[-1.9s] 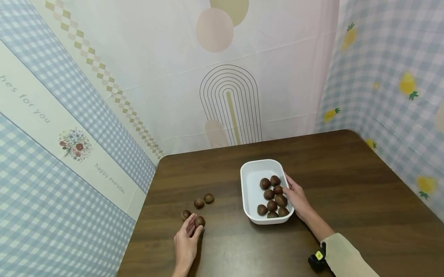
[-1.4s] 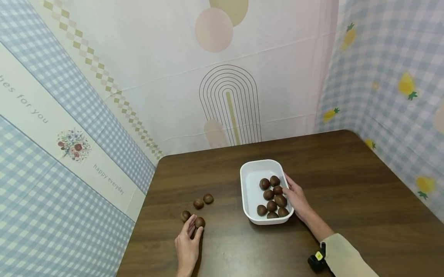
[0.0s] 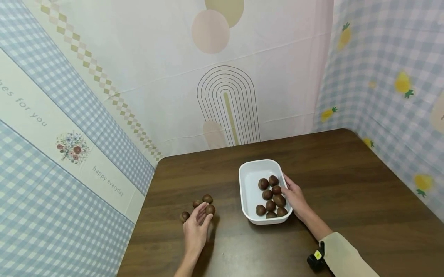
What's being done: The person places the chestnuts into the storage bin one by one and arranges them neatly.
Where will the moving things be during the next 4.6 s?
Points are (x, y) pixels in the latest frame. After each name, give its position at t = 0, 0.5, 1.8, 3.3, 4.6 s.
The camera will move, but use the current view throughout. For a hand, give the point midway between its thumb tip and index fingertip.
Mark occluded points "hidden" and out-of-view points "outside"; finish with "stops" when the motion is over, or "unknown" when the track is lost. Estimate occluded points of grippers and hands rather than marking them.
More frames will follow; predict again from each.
brown chestnut: (210, 210) (216, 191) (251, 178) (259, 200) (260, 200)
left hand: (211, 208) (217, 189) (253, 175) (262, 198) (217, 167)

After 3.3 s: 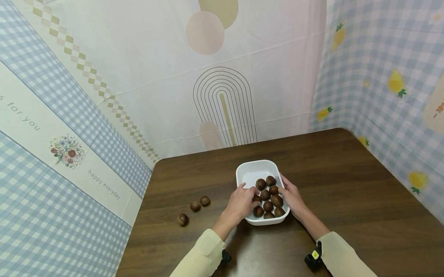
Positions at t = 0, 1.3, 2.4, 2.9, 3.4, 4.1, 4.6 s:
brown chestnut: (205, 201) (205, 201) (207, 199) (213, 185) (228, 172) (243, 173) (249, 177)
left hand: (260, 198) (214, 168) (210, 197) (216, 184) (231, 171) (245, 171) (252, 175)

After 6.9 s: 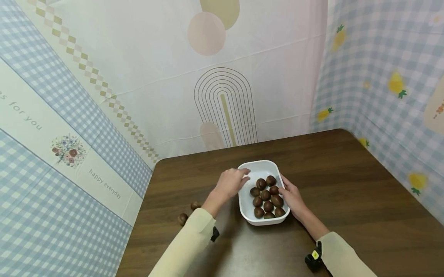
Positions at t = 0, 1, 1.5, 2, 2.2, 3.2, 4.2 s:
brown chestnut: (196, 205) (196, 205) (196, 205) (194, 204) (194, 204) (205, 201) (219, 185)
left hand: (251, 174) (198, 182) (198, 198) (200, 202) (200, 203) (212, 200) (225, 184)

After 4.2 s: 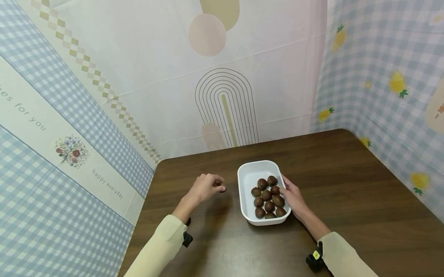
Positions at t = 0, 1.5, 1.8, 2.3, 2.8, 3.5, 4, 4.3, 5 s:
brown chestnut: (220, 185) (251, 179) (254, 179) (253, 181) (253, 184) stops
left hand: (226, 184) (256, 177) (258, 178) (258, 180) (257, 183) (247, 173) (216, 179) (203, 193) (188, 216)

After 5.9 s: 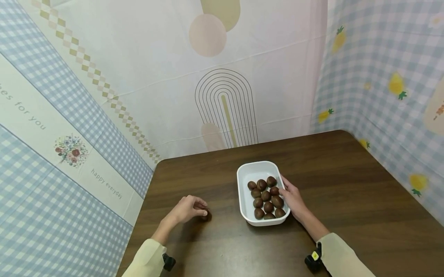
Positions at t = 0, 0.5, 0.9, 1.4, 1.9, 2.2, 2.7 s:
brown chestnut: (206, 214) (224, 187) (243, 171) (258, 168) (261, 174) stops
left hand: (209, 209) (227, 183) (245, 167) (260, 165) (265, 170) (265, 173) (258, 167)

